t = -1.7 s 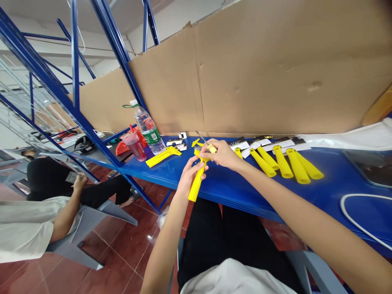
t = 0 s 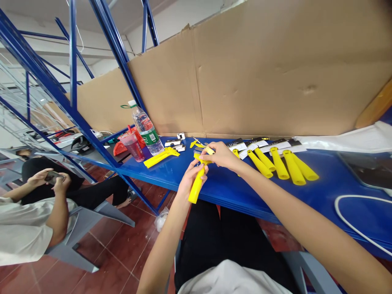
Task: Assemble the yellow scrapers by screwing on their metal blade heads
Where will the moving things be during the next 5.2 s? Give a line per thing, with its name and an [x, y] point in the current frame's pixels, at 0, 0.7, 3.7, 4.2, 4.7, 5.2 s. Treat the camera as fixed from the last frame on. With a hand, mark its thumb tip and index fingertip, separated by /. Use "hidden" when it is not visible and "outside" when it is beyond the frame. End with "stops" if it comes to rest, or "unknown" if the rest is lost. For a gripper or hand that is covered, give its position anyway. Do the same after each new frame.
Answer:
black and yellow screwdriver: [209, 150] [215, 136] hidden hidden [289, 121] [198, 131]
right hand: [198, 157]/[202, 157] [209, 142]/[210, 143] unknown

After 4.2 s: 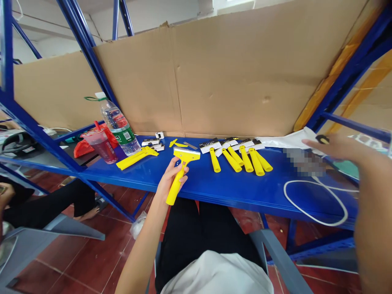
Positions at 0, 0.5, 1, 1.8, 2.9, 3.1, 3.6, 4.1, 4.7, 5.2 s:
black and yellow screwdriver: hidden [253, 123] [178, 129] [187, 130] [187, 131] [187, 131] [186, 132] [179, 134] stops

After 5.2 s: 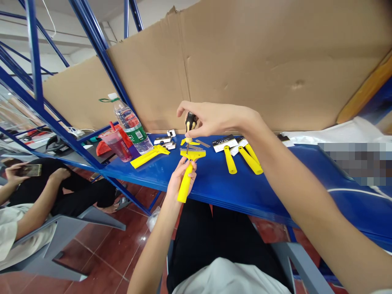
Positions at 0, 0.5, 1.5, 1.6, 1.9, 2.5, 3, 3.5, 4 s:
right hand: [188, 138]/[181, 121] [190, 140]/[186, 128] [188, 143]/[184, 132] [191, 142]/[181, 131] [183, 136]/[187, 129] [183, 140]/[178, 128] [182, 139]/[182, 129] [182, 139]/[180, 126] [182, 141]/[177, 131]

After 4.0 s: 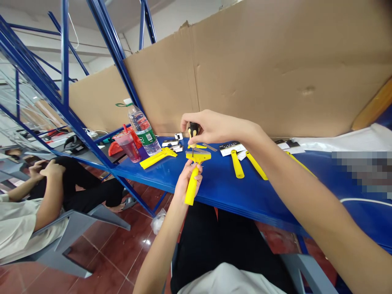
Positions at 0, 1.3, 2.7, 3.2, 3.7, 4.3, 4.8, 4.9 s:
yellow scraper: [194, 178] [197, 180] [193, 180] [193, 180] [193, 179] [193, 180] [187, 175] [185, 175]
black and yellow screwdriver: [193, 137] [196, 141] [195, 141] [196, 141] [196, 140] [199, 140] [212, 120] [213, 127]
left hand: [196, 164]/[191, 160] [201, 166]/[197, 164] [202, 168]/[189, 164] [203, 168]/[189, 164] [201, 167]/[186, 164] [202, 168]/[186, 165] [194, 167]/[181, 161] [190, 169]/[178, 161]
right hand: [191, 144]/[187, 134] [193, 145]/[190, 140] [190, 148]/[195, 143] [187, 145]/[199, 139] [194, 145]/[205, 142] [194, 142]/[211, 143] [207, 122]/[215, 119] [207, 129]/[216, 125]

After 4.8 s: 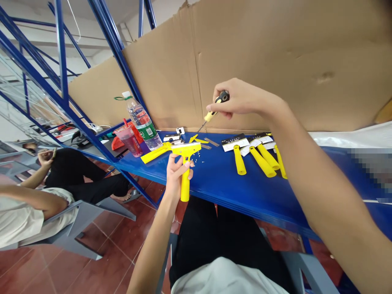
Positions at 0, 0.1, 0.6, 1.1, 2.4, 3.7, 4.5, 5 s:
black and yellow screwdriver: [212, 113] [213, 120] [205, 142] [208, 136] [208, 128] [207, 128] [207, 129] [201, 132]
left hand: [192, 163]/[179, 156] [188, 165]/[177, 156] [185, 163]/[174, 155] [187, 162]/[176, 156] [195, 161]/[191, 153] [193, 160]/[189, 153] [194, 160]/[187, 155] [194, 161]/[187, 155]
right hand: [206, 115]/[216, 112] [207, 123]/[216, 118] [201, 146]/[205, 141] [205, 139]/[209, 134] [204, 130]/[209, 126] [203, 132]/[209, 127] [202, 131]/[208, 127] [198, 135]/[201, 129]

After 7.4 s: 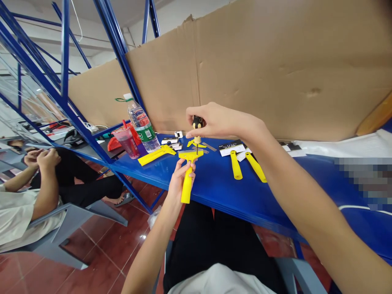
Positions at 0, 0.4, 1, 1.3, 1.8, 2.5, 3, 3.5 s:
right hand: [191, 139]/[193, 128] [196, 139]/[200, 130] [198, 139]/[197, 132] [200, 140]/[199, 131] [199, 142]/[195, 134] [192, 143]/[194, 132] stops

